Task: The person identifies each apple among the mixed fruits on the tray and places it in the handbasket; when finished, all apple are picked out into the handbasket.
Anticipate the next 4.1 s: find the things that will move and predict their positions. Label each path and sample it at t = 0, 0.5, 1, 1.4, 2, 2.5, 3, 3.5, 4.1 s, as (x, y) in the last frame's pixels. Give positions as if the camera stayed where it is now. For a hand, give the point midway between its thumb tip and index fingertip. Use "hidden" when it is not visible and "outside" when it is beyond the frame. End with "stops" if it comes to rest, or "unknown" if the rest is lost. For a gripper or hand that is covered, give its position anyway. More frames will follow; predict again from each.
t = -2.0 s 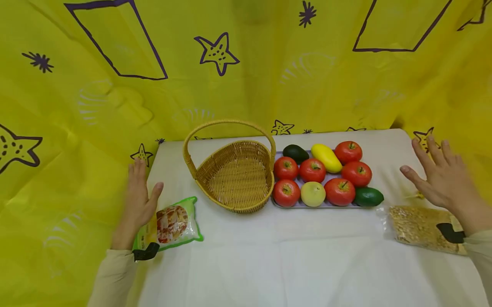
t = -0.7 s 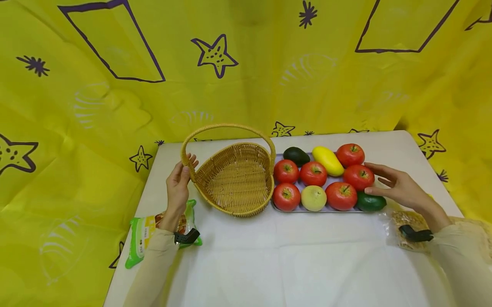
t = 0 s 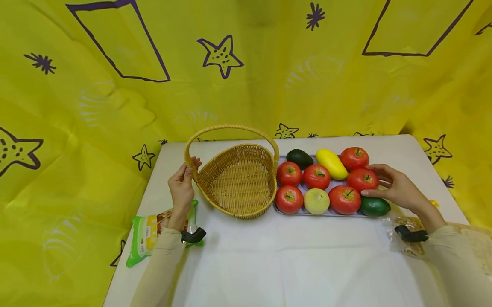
red apple: (362, 181) (367, 180) (371, 173) (352, 174) (303, 174) (266, 180) (243, 177) (231, 165) (227, 162)
right hand: (369, 180) (375, 177) (380, 170) (361, 171) (309, 173) (270, 178) (248, 174) (234, 163) (229, 160)

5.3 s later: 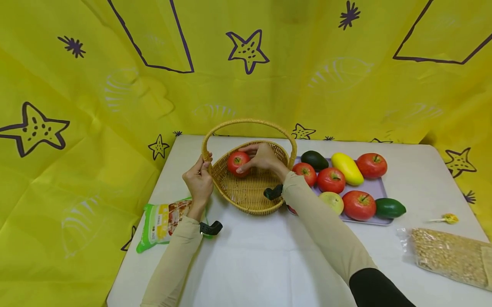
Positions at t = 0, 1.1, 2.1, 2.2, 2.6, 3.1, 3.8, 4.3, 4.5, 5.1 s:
red apple: (371, 165) (371, 165) (371, 165) (371, 165) (371, 165) (371, 165) (371, 165) (376, 167) (376, 167) (382, 158)
right hand: (242, 161) (242, 164) (321, 174) (333, 171) (368, 156) (384, 153) (384, 160) (376, 163) (376, 162) (381, 153)

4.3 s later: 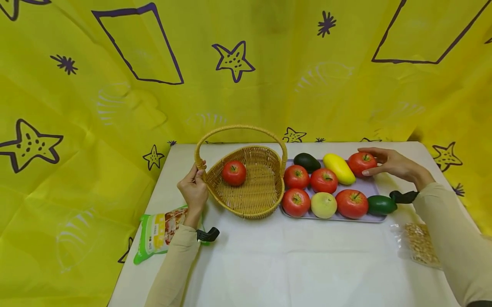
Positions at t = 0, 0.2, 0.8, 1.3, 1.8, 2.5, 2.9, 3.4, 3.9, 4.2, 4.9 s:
red apple: (361, 165) (361, 165) (365, 156) (354, 156) (330, 162) (303, 169) (290, 172) (285, 173) (262, 178) (251, 178) (246, 167)
right hand: (366, 161) (366, 161) (370, 152) (361, 150) (337, 156) (311, 164) (298, 167) (293, 169) (269, 175) (256, 175) (249, 164)

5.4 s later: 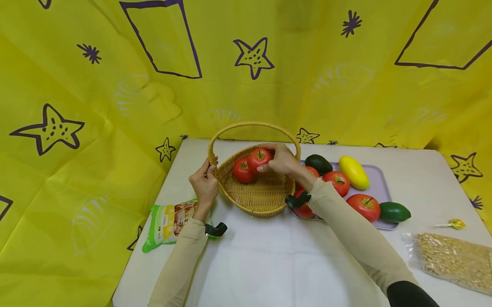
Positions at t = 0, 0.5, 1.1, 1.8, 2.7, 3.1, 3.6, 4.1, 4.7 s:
right hand: (262, 158) (263, 154) (266, 156) (266, 161) (263, 164) (291, 176) (340, 177) (360, 189) (361, 199)

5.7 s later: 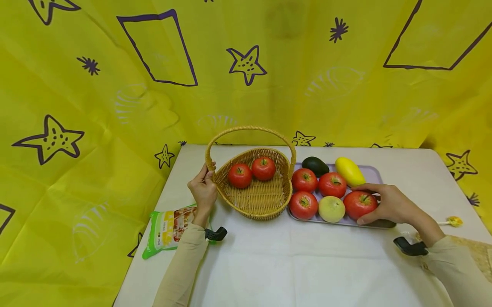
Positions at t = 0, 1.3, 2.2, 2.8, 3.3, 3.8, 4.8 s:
red apple: (360, 206) (333, 180) (293, 183) (269, 188) (255, 189) (248, 190) (247, 198)
right hand: (359, 206) (336, 177) (297, 183) (272, 186) (259, 187) (251, 188) (249, 198)

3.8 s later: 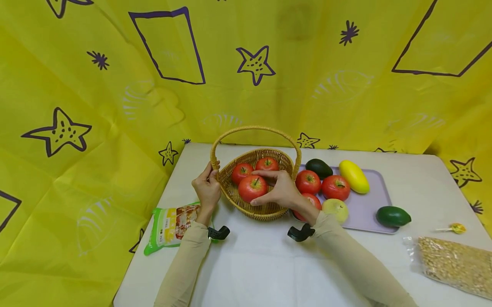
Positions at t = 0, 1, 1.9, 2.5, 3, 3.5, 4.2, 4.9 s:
right hand: (255, 188) (253, 198) (252, 196) (275, 194) (328, 181) (339, 183) stops

